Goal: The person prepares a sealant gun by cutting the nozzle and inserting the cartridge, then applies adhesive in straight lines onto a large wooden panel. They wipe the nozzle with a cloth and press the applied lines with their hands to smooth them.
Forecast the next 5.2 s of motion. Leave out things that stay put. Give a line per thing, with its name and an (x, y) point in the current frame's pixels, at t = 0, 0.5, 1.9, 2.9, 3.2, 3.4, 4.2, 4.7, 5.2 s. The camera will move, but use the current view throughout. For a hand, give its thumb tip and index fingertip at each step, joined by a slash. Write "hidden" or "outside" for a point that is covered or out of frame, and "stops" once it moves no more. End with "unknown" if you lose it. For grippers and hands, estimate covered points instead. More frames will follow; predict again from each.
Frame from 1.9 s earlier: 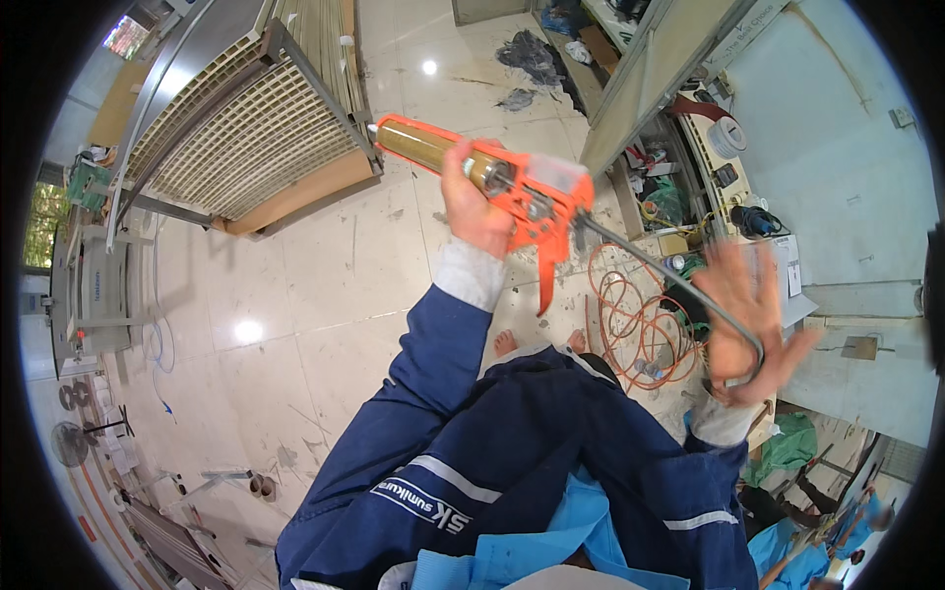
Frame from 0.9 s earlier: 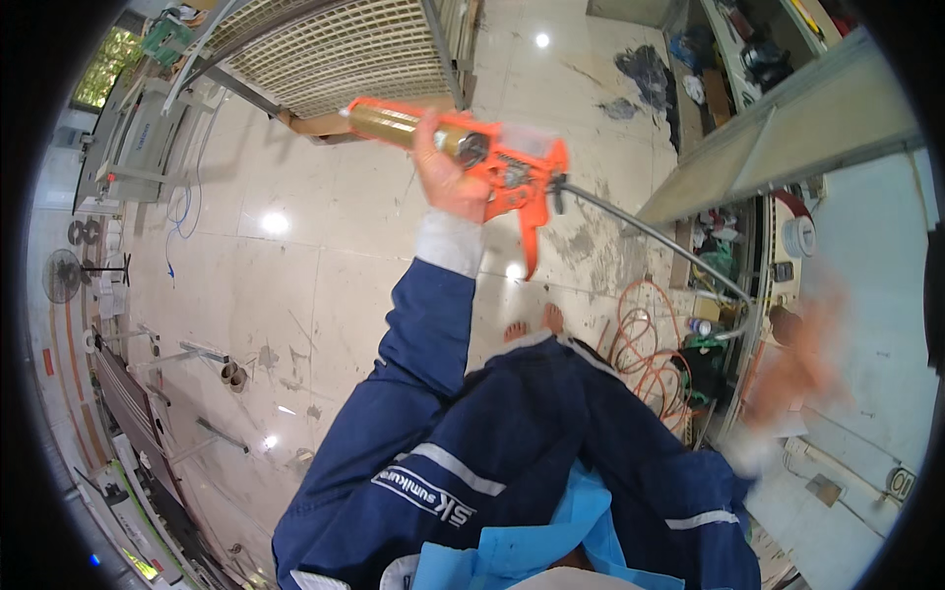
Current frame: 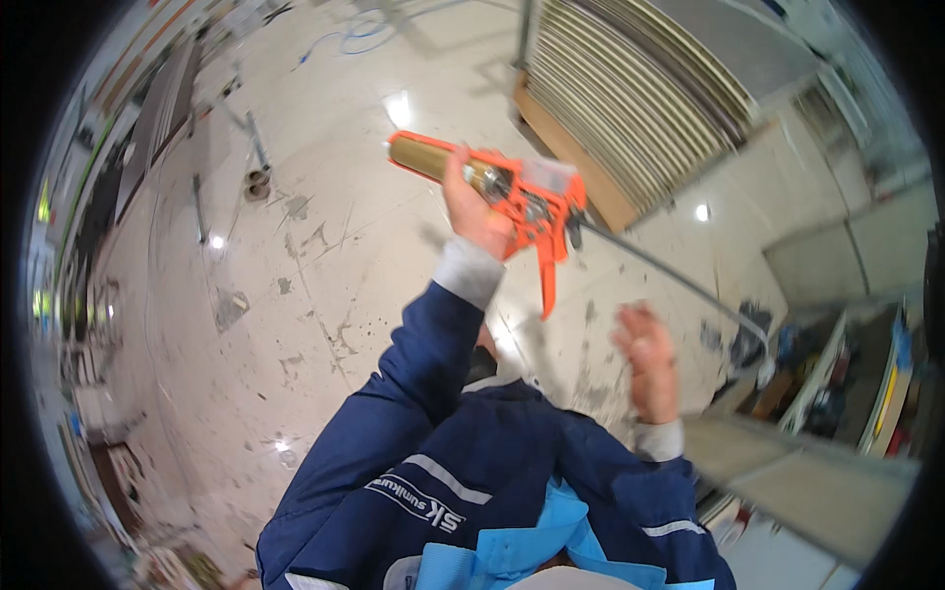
orange caulking gun with gold cartridge: (499, 183) (452, 186) (219, 124) (241, 28) (252, 10) (249, 8) outside (222, 3) (209, 10)
left hand: (465, 149)/(487, 157) (369, 166)/(386, 164) (190, 163)/(195, 158) (221, 37)/(227, 36) (236, 5)/(238, 9) (235, 4)/(236, 7) outside (211, 10)/(214, 10) (199, 19)/(201, 19)
right hand: (651, 339)/(645, 303) (503, 228)/(484, 223) (241, 110)/(246, 114) (263, 19)/(258, 26) (278, 10)/(271, 15) (272, 7)/(268, 12) outside outside outside

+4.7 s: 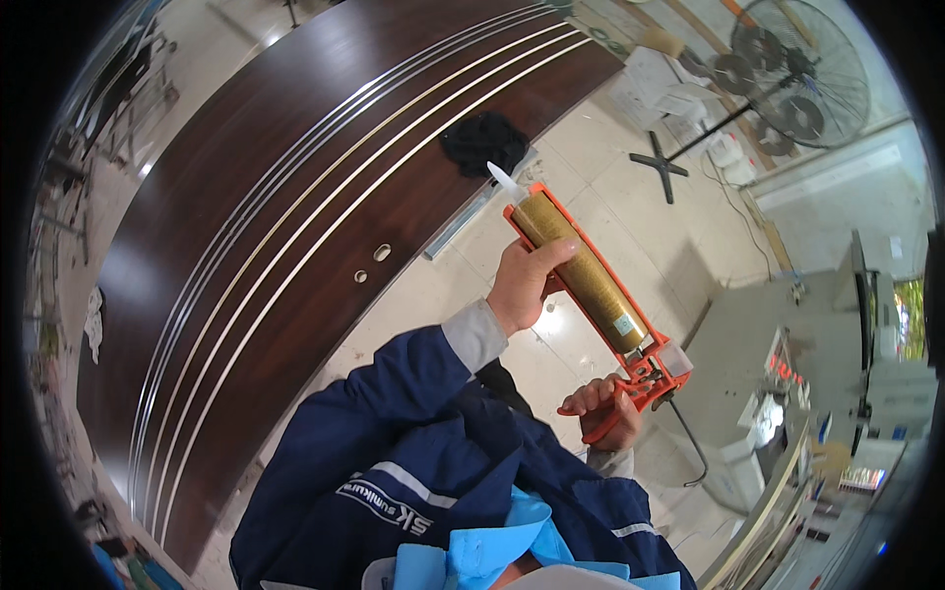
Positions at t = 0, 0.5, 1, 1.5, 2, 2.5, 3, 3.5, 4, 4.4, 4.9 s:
orange caulking gun with gold cartridge: (604, 302) (620, 115) (571, 49) (546, 22) (540, 15) (528, 16) stops
left hand: (568, 240)/(573, 237) (569, 85)/(572, 91) (535, 28)/(532, 35) (515, 12)/(508, 19) (512, 10)/(504, 17) (500, 12)/(490, 20) stops
right hand: (627, 396)/(605, 393) (682, 172)/(667, 183) (639, 71)/(635, 86) (604, 28)/(610, 40) (595, 20)/(593, 27) (580, 19)/(584, 28) stops

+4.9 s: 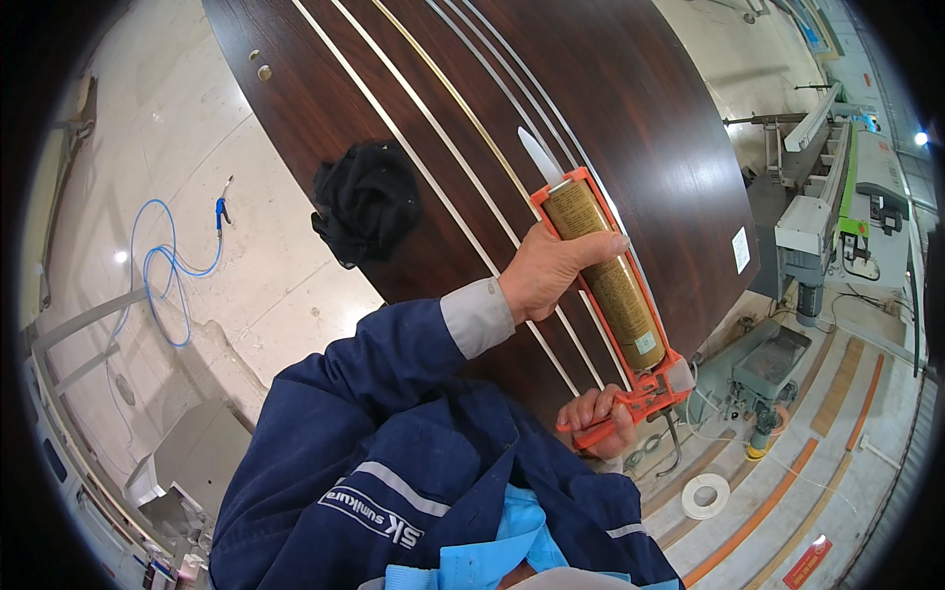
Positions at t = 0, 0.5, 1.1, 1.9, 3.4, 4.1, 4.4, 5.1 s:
orange caulking gun with gold cartridge: (623, 302) (623, 302) (613, 294) (586, 244) (581, 190) (577, 176) stops
left hand: (623, 242)/(615, 232) (620, 238)/(612, 230) (576, 215)/(591, 229) (523, 153)/(546, 166) (501, 114)/(535, 130) (502, 106)/(537, 121) stops
right hand: (623, 411)/(603, 408) (619, 414)/(605, 407) (620, 399)/(608, 389) (602, 345)/(592, 339) (618, 314)/(609, 313) (627, 301)/(619, 312) stops

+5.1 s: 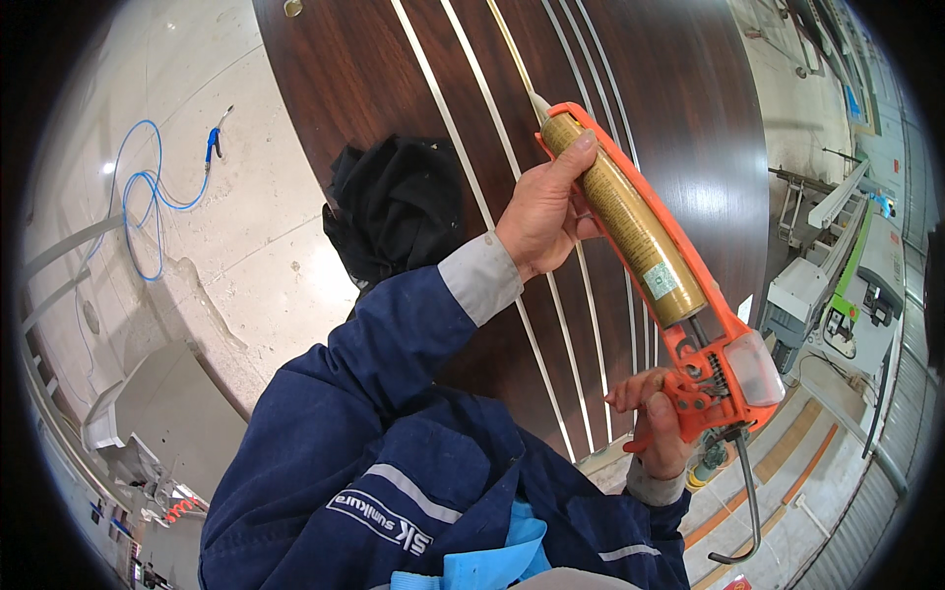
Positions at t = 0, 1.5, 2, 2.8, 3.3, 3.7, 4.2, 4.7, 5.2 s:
orange caulking gun with gold cartridge: (650, 254) (650, 307) (648, 334) (643, 376) (640, 386) (642, 395) (644, 399) (643, 399) (645, 411)
left hand: (583, 137)/(615, 158) (587, 187)/(622, 207) (593, 224)/(626, 245) (603, 282)/(629, 300) (607, 299)/(626, 313) (611, 313)/(630, 326) (617, 324)/(630, 332) (618, 328)/(630, 334) (620, 346)/(633, 348)
right hand: (658, 399)/(644, 397) (650, 433)/(646, 433) (646, 448)/(642, 451) (636, 465)/(632, 469) (634, 466)/(630, 472) (635, 471)/(631, 478) (635, 472)/(631, 479) (638, 465)/(632, 468) (637, 473)/(631, 480)

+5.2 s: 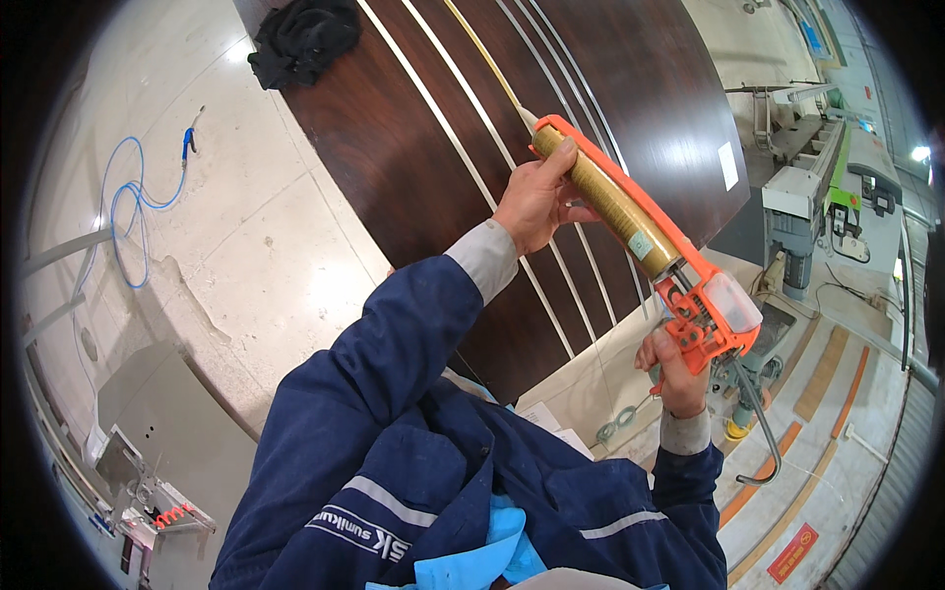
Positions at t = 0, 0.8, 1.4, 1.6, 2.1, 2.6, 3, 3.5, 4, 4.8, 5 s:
orange caulking gun with gold cartridge: (638, 227) (655, 277) (663, 319) (664, 329) (667, 359) (667, 371) (666, 378) (664, 385) stops
black cloth: (304, 40) (304, 40) (304, 40) (304, 40) (304, 40) (304, 40) (312, 15) (493, 274) (620, 390) (610, 379) (597, 369)
left hand: (570, 139)/(595, 158) (589, 192)/(613, 206) (605, 238)/(627, 249) (610, 252)/(631, 264) (621, 287)/(639, 296) (637, 316)/(637, 321) (340, 15)/outside (481, 249)/(478, 255) (635, 350)/(635, 354) (620, 376)/(622, 367) (597, 365)/(603, 354)
right hand: (662, 335)/(658, 352) (669, 371)/(666, 382) (676, 401)/(672, 411) (674, 410)/(671, 419) (675, 429)/(672, 437) (680, 436)/(676, 446) (680, 453)/(678, 455) (680, 455)/(676, 459) stops

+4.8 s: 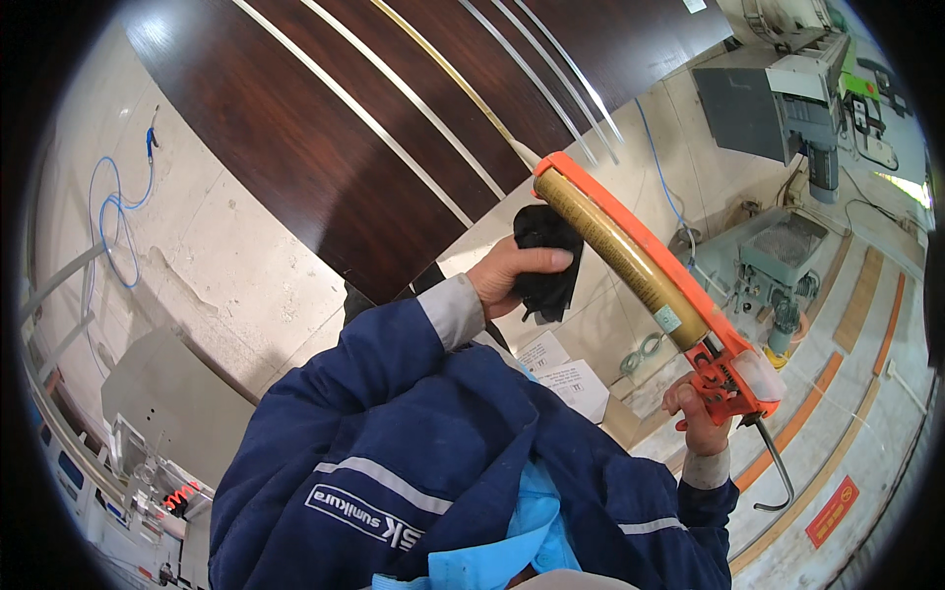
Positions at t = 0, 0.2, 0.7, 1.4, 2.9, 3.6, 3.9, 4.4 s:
orange caulking gun with gold cartridge: (653, 280) (654, 283) (658, 287) (670, 304) (668, 371) (112, 252) (67, 239) (72, 200)
black cloth: (548, 261) (543, 255) (543, 242) (545, 227) (521, 238) (100, 252) (71, 260) (79, 281)
left hand: (561, 254)/(573, 245) (542, 251)/(552, 236) (529, 207)/(558, 207) (547, 214)/(565, 208) (507, 214)/(531, 212) (99, 253)/(105, 240) (67, 263)/(74, 256) (69, 280)/(72, 270)
right hand: (684, 389)/(679, 403) (683, 391)/(679, 403) (686, 395)/(684, 405) (698, 410)/(696, 421) (686, 469)/(705, 439) (116, 306)/(122, 300) (59, 266)/(63, 261) unknown

